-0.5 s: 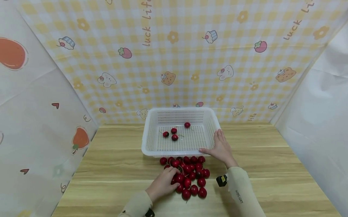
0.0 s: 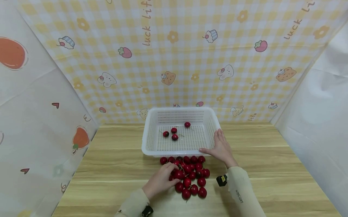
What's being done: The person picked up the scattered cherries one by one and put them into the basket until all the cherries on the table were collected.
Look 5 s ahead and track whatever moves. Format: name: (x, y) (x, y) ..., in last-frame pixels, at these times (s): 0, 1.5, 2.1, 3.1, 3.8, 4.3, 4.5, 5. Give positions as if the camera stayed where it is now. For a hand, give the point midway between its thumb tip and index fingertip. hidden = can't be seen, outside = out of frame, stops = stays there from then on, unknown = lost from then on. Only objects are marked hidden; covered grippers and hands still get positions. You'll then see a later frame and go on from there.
red cherry: (178, 175) (169, 146) (164, 126) (167, 114) (168, 119) (170, 127) stops
left hand: (178, 177) (169, 147) (163, 127) (165, 116) (165, 121) (166, 121) (168, 120) (175, 129)

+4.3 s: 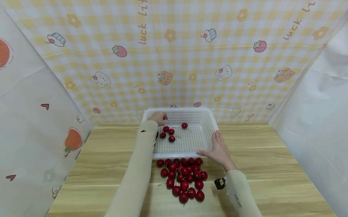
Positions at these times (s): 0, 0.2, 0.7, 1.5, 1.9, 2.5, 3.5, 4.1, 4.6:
red cherry: (172, 167) (172, 167) (172, 167) (172, 167) (172, 167) (173, 169) (173, 171) (177, 171) (182, 166)
left hand: (163, 122) (164, 122) (172, 131) (169, 166) (171, 172) (174, 171) (174, 172) (178, 174) (183, 167)

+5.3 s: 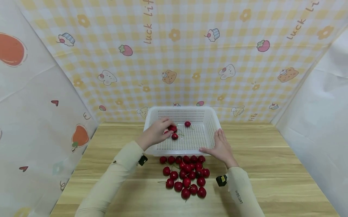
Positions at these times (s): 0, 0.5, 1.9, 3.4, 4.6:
red cherry: (172, 128) (167, 120) (165, 117) hidden (165, 129)
left hand: (173, 130) (167, 121) (163, 119) (168, 137) (171, 180)

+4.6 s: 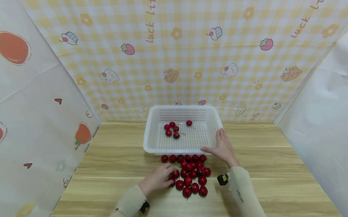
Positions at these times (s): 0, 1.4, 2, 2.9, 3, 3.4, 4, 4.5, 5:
red cherry: (172, 183) (171, 175) (177, 156) (185, 121) (185, 121) (186, 121) (187, 124) (183, 128) (183, 128)
left hand: (173, 178) (172, 178) (177, 158) (184, 126) (183, 125) (183, 126) (184, 129) (188, 127) (192, 137)

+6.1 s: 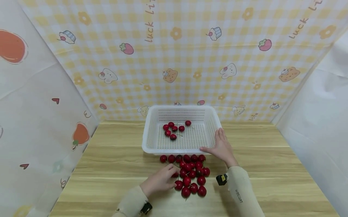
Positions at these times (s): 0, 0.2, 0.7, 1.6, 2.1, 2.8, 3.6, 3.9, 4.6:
red cherry: (178, 185) (178, 185) (179, 185) (180, 182) (180, 173) (179, 133) (184, 116) (186, 118) (186, 126)
left hand: (176, 181) (176, 183) (177, 187) (179, 185) (179, 175) (179, 135) (183, 117) (183, 119) (183, 128)

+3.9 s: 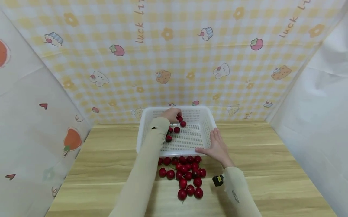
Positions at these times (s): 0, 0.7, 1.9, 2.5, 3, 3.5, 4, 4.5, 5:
red cherry: (180, 119) (181, 128) (192, 141) stops
left hand: (178, 120) (178, 129) (175, 146) (175, 178) (184, 190) (184, 190) (185, 188) (183, 187) (181, 182)

